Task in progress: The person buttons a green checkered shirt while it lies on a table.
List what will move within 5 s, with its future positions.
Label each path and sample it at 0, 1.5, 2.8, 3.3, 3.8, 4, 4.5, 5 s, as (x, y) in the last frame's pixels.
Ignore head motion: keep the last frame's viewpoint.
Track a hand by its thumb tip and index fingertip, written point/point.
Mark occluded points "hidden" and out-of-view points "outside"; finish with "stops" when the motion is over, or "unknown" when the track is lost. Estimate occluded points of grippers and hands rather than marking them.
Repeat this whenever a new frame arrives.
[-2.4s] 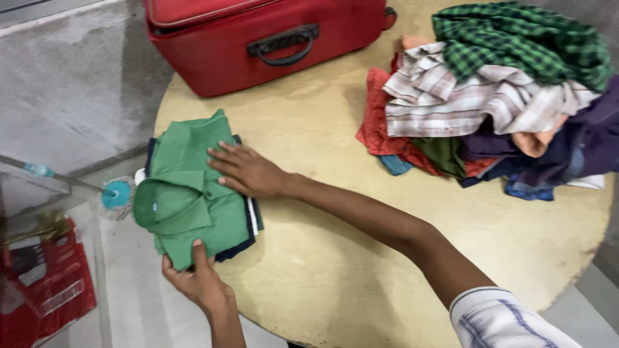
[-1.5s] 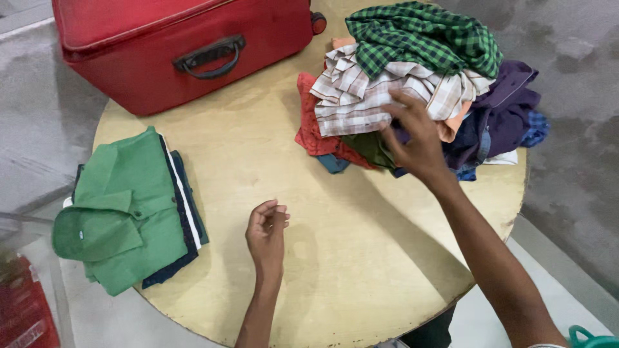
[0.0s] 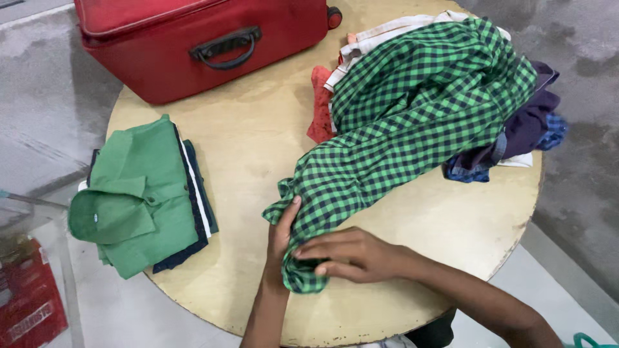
green checkered shirt: (401, 135) (249, 213) (290, 217) (279, 216) (282, 217) (281, 216) (273, 214) (273, 213)
left hand: (295, 198)/(312, 194) (83, 227)/(90, 204) (296, 219)/(293, 217) (188, 170)/(190, 166) (255, 198)/(235, 186) (250, 196)/(244, 197) (191, 151)/(188, 150) (305, 247)/(291, 226)
right hand: (321, 271)/(303, 258) (400, 120)/(383, 132) (350, 214)/(347, 198) (353, 216)/(351, 199) (351, 213)/(349, 201) (353, 206)/(352, 200) (350, 211)/(349, 200) (337, 228)/(332, 215)

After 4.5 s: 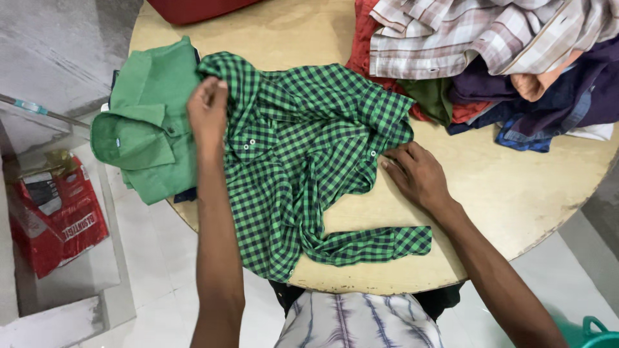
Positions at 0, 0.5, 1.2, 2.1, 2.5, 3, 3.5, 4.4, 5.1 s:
green checkered shirt: (300, 159) (300, 158) (301, 148) (312, 150) (312, 147) (299, 150) (300, 150) (299, 144) (293, 137)
left hand: (218, 80)/(215, 79) (332, 197)/(319, 175) (325, 154)/(324, 148) (393, 211)/(384, 168) (402, 208)/(405, 196) (387, 222)/(386, 201) (303, 211)/(291, 195) (219, 97)/(220, 86) (343, 192)/(331, 161)
right hand: (387, 166)/(387, 154) (369, 182)/(365, 168) (391, 188)/(386, 180) (429, 185)/(418, 186) (441, 179)/(424, 178) (393, 205)/(408, 181) (399, 192)/(398, 179) (354, 182)/(357, 156) (366, 165)/(361, 158)

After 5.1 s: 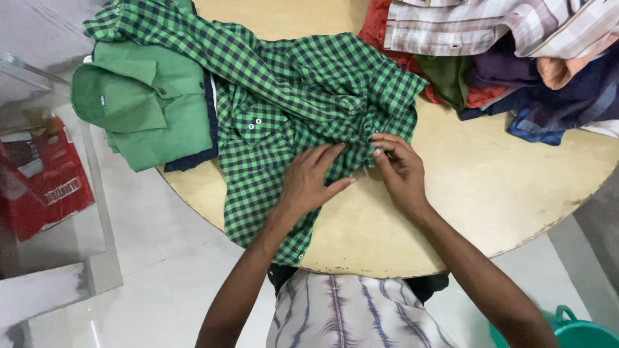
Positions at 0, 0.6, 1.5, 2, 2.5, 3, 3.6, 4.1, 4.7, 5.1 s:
green checkered shirt: (300, 116) (324, 112) (377, 136) (371, 145) (353, 144) (331, 150) (334, 148) (334, 158) (356, 152) (355, 140)
left hand: (350, 179)/(339, 145) (363, 107)/(374, 102) (316, 98)/(329, 89) (308, 86)/(306, 82) (284, 173)/(265, 148) (147, 160)/(143, 152) (291, 170)/(291, 153) (394, 121)/(393, 101) (386, 47)/(385, 52) (354, 17)/(361, 31)
right hand: (377, 152)/(372, 144) (376, 157)/(396, 118) (563, 74)/(558, 87) (465, 84)/(484, 62) (453, 120)/(467, 110) (495, 117)/(496, 116) (448, 135)/(453, 109) (450, 96)/(447, 82) (460, 136)/(483, 118) (483, 129)/(485, 125)

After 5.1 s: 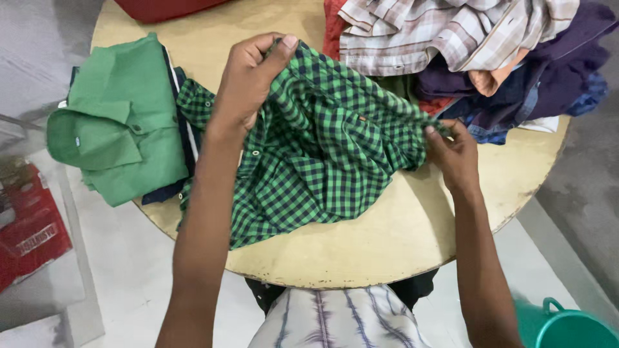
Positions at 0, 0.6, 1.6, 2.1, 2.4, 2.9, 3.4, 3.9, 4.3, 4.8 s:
green checkered shirt: (314, 150) (299, 95) outside outside outside (291, 41) (290, 141) (283, 150) (288, 149) (298, 146)
left hand: (290, 40)/(300, 52) outside outside outside unknown
right hand: (429, 131)/(432, 128) outside/(445, 13) unknown

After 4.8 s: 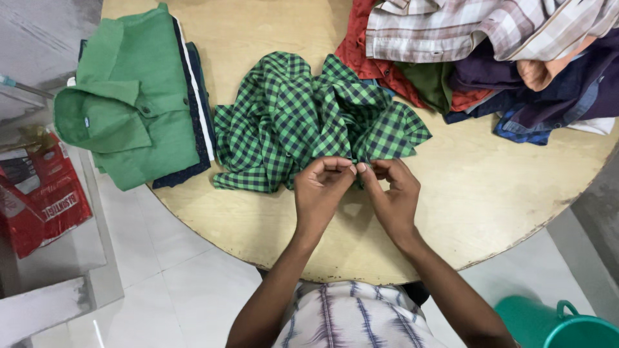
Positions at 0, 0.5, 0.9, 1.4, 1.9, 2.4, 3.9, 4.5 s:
green checkered shirt: (311, 121) (311, 123) (305, 123) (304, 131) (308, 139) (309, 140) (305, 145) (304, 146)
left hand: (351, 169)/(350, 162) (352, 178)/(352, 173) (350, 178)/(350, 171) (349, 188)/(348, 182) (351, 190)/(349, 184) (352, 192)/(351, 185) (348, 194)/(348, 187) (347, 194)/(347, 186)
right hand: (363, 168)/(369, 163) (364, 183)/(369, 174) (364, 184)/(362, 176) (364, 189)/(361, 189) (361, 195)/(363, 190) (363, 194)/(366, 189) (360, 199)/(363, 192) (355, 196)/(357, 192)

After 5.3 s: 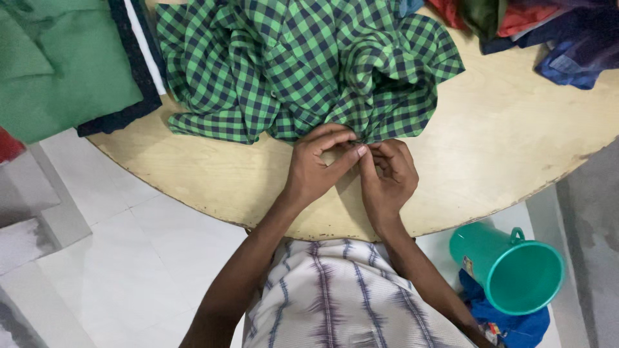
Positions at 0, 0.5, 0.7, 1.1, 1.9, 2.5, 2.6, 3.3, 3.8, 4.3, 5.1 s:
green checkered shirt: (302, 66) (305, 68) (306, 66) (308, 66) (309, 63) (309, 52) (308, 53) (306, 55) (309, 52) (311, 48) (314, 59)
left hand: (358, 150)/(354, 135) (353, 143)/(352, 135) (354, 145)/(352, 135) (354, 142)/(351, 134) (356, 147)/(355, 141) (358, 150)/(356, 139) (359, 151)/(357, 140) (359, 149)/(358, 147) (361, 143)/(360, 140) (352, 141)/(352, 133) (293, 63)/(301, 42)
right hand: (364, 148)/(370, 144) (363, 149)/(368, 145) (363, 148)/(371, 144) (363, 146)/(370, 142) (368, 150)/(373, 140) (371, 151)/(376, 146) (374, 151)/(378, 145) (373, 153)/(377, 143) (375, 150)/(380, 141) (392, 139)/(412, 110) (393, 85)/(410, 15)

